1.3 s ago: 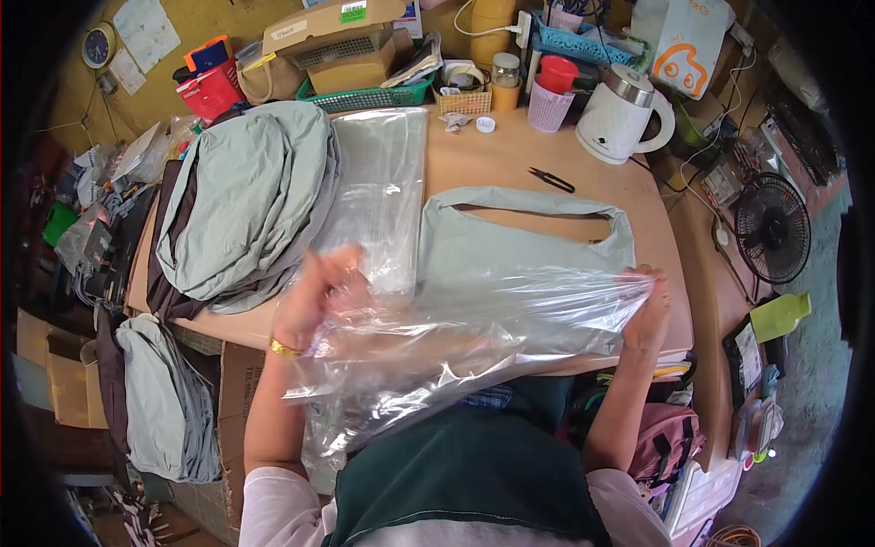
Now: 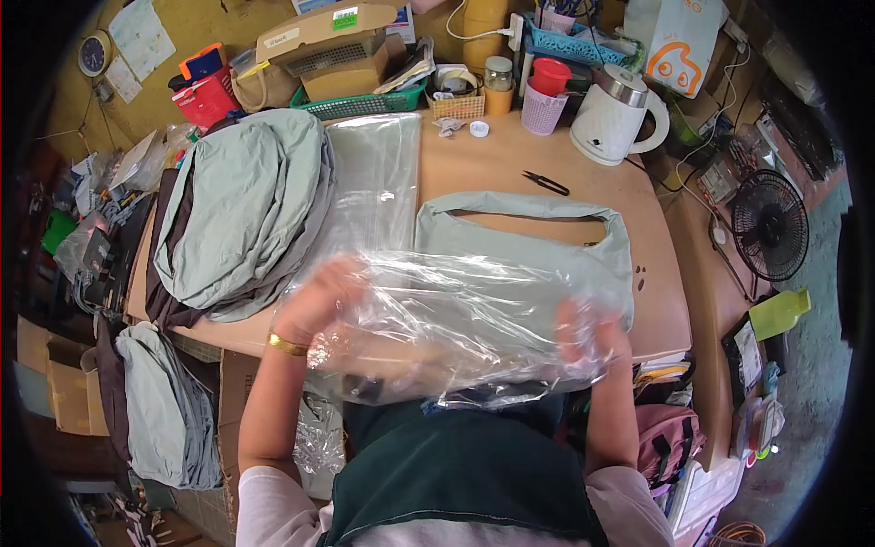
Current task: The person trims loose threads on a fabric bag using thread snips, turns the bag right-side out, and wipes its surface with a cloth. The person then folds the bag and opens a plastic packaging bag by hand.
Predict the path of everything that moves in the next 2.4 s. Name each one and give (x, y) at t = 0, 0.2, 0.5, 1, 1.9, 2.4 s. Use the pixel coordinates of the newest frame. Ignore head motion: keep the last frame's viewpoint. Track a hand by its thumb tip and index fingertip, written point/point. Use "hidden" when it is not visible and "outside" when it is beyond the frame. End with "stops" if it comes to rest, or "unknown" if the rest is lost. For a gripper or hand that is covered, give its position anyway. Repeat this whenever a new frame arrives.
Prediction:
clear plastic packaging bag: (458, 328) (452, 337) (413, 333) (408, 327) (438, 337) (457, 366)
left hand: (361, 284)/(367, 279) (326, 274)/(343, 268) (307, 249)/(328, 243) (302, 243)/(313, 241) (332, 312)/(336, 311) (321, 392)/(343, 371)
right hand: (579, 330)/(559, 337) (563, 341)/(541, 346) (530, 384)/(533, 384) (538, 374)/(525, 369) (599, 300)/(578, 311) (615, 351)/(579, 346)

